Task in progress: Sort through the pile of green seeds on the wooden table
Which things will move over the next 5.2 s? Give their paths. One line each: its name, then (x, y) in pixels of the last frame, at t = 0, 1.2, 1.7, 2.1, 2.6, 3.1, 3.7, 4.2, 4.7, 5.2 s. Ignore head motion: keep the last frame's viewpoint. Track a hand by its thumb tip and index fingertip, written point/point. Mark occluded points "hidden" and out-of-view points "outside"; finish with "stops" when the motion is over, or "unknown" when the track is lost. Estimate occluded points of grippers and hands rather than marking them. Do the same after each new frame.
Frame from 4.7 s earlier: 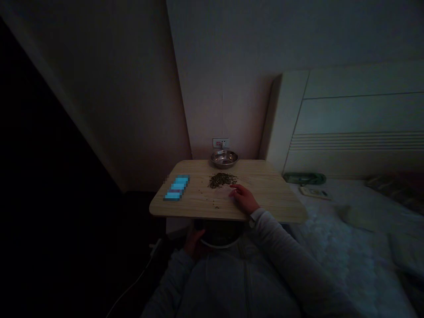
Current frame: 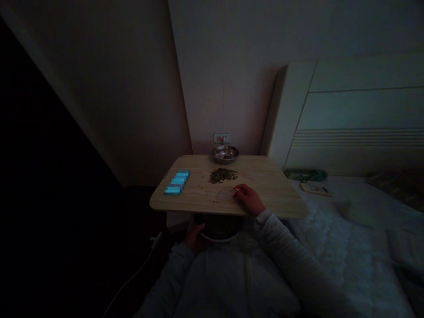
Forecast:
clear plastic scraper: (227, 195) (226, 198) (226, 201) (228, 203) (224, 198) (222, 204) (225, 203) (228, 199) (240, 187) (250, 177)
right hand: (236, 193)/(233, 190) (234, 195)/(231, 194) (235, 197)/(231, 195) (235, 198)/(231, 197) (233, 201)/(232, 196) (230, 209)/(227, 204) (234, 208)/(230, 203) (236, 204)/(233, 199) (247, 191)/(245, 188) (257, 179)/(256, 177)

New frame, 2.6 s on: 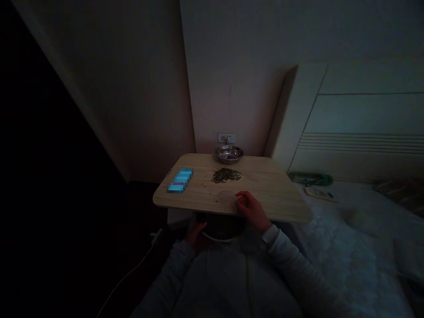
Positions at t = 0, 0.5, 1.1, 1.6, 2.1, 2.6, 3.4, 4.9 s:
clear plastic scraper: (227, 198) (225, 204) (228, 203) (230, 200) (243, 188) (253, 179) (226, 190) (224, 202)
right hand: (236, 202)/(235, 197) (233, 210)/(230, 205) (236, 209)/(233, 204) (238, 205)/(236, 200) (251, 192)/(249, 189) (261, 181)/(260, 179) (235, 190)/(232, 187) (231, 199)/(227, 197)

